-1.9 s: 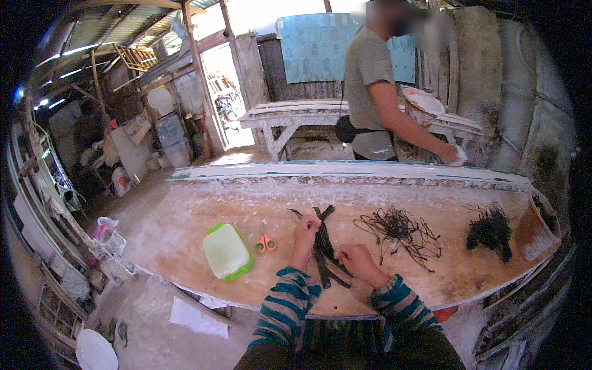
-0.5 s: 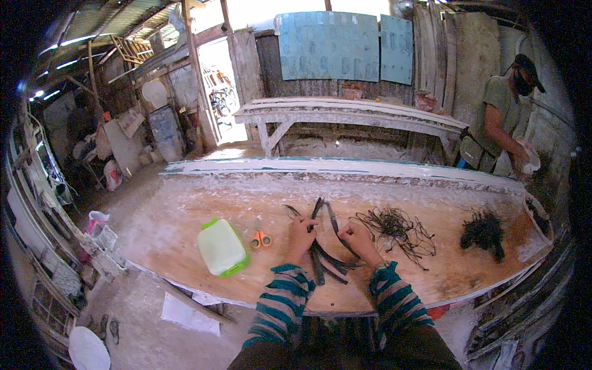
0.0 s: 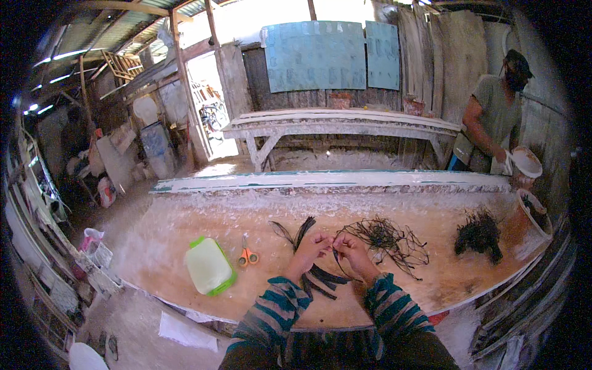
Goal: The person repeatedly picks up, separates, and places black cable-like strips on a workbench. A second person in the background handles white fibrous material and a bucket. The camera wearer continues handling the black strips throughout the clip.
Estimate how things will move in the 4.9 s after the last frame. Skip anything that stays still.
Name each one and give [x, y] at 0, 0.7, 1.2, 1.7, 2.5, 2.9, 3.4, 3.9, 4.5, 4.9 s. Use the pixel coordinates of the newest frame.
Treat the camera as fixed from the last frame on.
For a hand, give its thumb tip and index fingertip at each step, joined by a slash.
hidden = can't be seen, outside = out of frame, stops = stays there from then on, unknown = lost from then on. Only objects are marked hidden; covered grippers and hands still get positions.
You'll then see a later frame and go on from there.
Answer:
wide black plastic strip: [334, 248] [330, 243] [329, 240] [330, 240] [326, 238] [325, 239] [328, 242] [330, 244] [330, 245] [333, 241]

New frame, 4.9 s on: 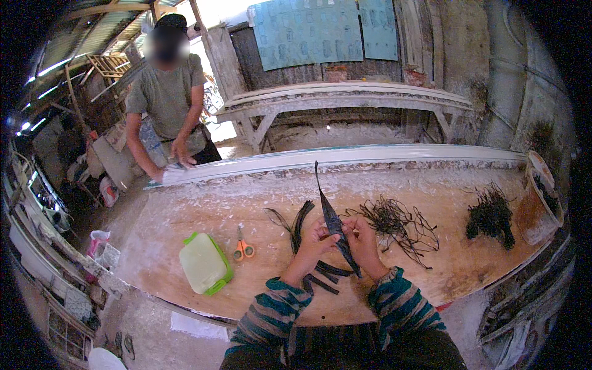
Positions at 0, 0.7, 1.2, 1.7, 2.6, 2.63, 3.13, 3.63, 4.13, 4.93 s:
wide black plastic strip: [335, 228] [331, 225] [331, 228] [331, 227] [325, 235] [327, 237] [336, 248] [339, 244] [338, 251] [342, 266]
left hand: [337, 233]/[333, 219] [332, 229]/[328, 217] [332, 233]/[331, 221] [333, 231]/[331, 220] [325, 230]/[324, 231] [327, 231]/[326, 232] [332, 229]/[331, 234] stops
right hand: [345, 227]/[346, 224] [337, 235]/[338, 225] [343, 228]/[343, 224] [336, 237]/[335, 237] [334, 245]/[334, 244] [335, 241]/[335, 240] [335, 237]/[340, 241] [342, 227]/[343, 234] [340, 231]/[341, 236] [339, 232]/[341, 237]

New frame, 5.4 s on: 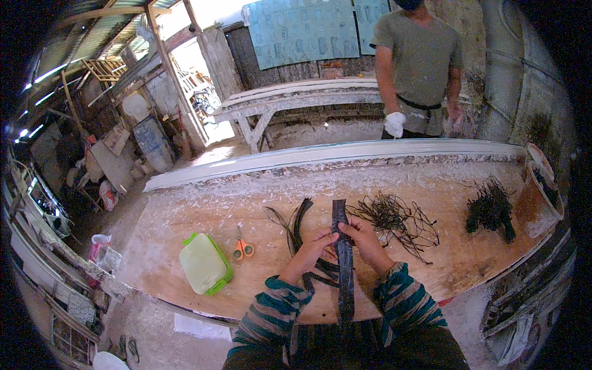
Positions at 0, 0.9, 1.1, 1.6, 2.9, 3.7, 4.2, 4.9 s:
wide black plastic strip: [346, 265] [331, 249] [327, 241] [336, 238] [329, 230] [333, 224] stops
left hand: [336, 233]/[340, 237] [316, 218]/[323, 224] [307, 213]/[313, 220] [330, 226]/[331, 230] [335, 231]/[336, 228] stops
right hand: [341, 225]/[338, 228] [335, 232]/[336, 240] [329, 243]/[335, 248] [338, 227]/[337, 234] [338, 230]/[337, 231] [339, 236]/[344, 235] stops

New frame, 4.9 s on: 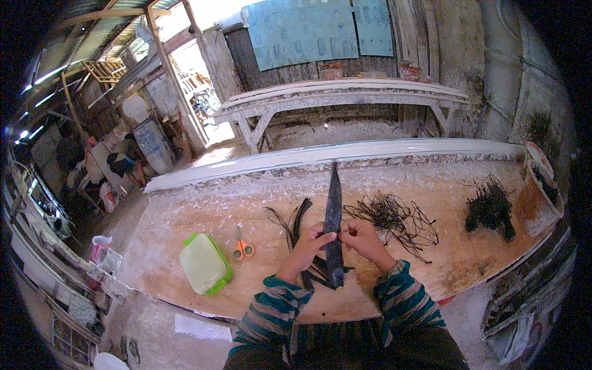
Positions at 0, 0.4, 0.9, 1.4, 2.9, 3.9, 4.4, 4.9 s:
wide black plastic strip: [332, 226] [278, 223] [214, 224] [207, 227] [292, 225] [279, 219] [248, 218] [261, 217]
thin black plastic strand: hidden [336, 230] [355, 235] [365, 223] [345, 224] [360, 216] [403, 211] [379, 200]
left hand: [334, 233]/[339, 230] [263, 210]/[268, 207] [200, 222]/[202, 216] [194, 226]/[196, 220] [289, 215]/[298, 209] [272, 210]/[277, 210] [241, 210]/[243, 211] [254, 208]/[256, 202]
right hand: [340, 237]/[341, 237] [350, 239]/[356, 235] [357, 237]/[362, 232] [373, 222]/[379, 223] [355, 229]/[358, 230] [363, 219]/[367, 222] [408, 193]/[407, 201] [384, 203]/[386, 209]

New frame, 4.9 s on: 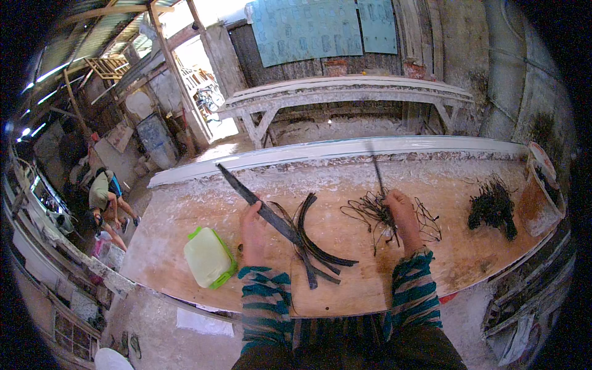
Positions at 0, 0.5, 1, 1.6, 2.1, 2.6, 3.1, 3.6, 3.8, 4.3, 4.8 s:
wide black plastic strip: [265, 212] [315, 213] [333, 222] [317, 213] [299, 205] [329, 216] [338, 221] [340, 223] [339, 226] [337, 225] [239, 197]
thin black plastic strand: [383, 194] [352, 240] stops
left hand: [259, 203]/[260, 197] [320, 217]/[323, 216] [341, 230]/[337, 234] [323, 217]/[323, 222] [303, 207]/[308, 206] [332, 223]/[331, 221] [337, 229]/[337, 231] [340, 228]/[342, 227] [339, 228]/[342, 228] [336, 227]/[341, 225] [227, 196]/[235, 190]
right hand: [387, 199]/[389, 205] [359, 238]/[367, 237] [341, 230]/[339, 227] [355, 220]/[355, 223] [346, 266]/[347, 264] [340, 225]/[338, 225] [344, 227]/[347, 229] [343, 228]/[349, 229] [343, 228]/[347, 229] [345, 227]/[351, 229] [362, 228]/[368, 226]

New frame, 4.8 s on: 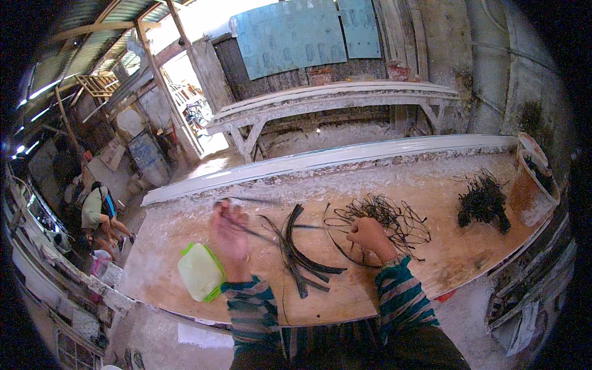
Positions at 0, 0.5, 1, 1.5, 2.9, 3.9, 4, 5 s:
wide black plastic strip: [225, 213] [300, 214] [327, 228] [328, 231] [275, 219] [316, 224] [317, 225] [317, 220]
thin black plastic strand: [340, 229] [344, 242] [339, 252] stops
thin black plastic strand: hidden hidden hidden hidden [338, 225] [328, 238] stops
left hand: [214, 212]/[221, 205] [303, 223]/[306, 223] [324, 235]/[325, 233] [326, 235]/[327, 236] [276, 217]/[275, 213] [303, 229]/[305, 228] [303, 230]/[305, 228] [294, 233]/[294, 226]
right hand: [350, 236]/[356, 233] [342, 229]/[345, 226] [328, 236]/[331, 241] [331, 237]/[335, 238] [344, 233]/[348, 229] [357, 207]/[353, 205] [358, 207]/[353, 205] [390, 191]/[381, 184]

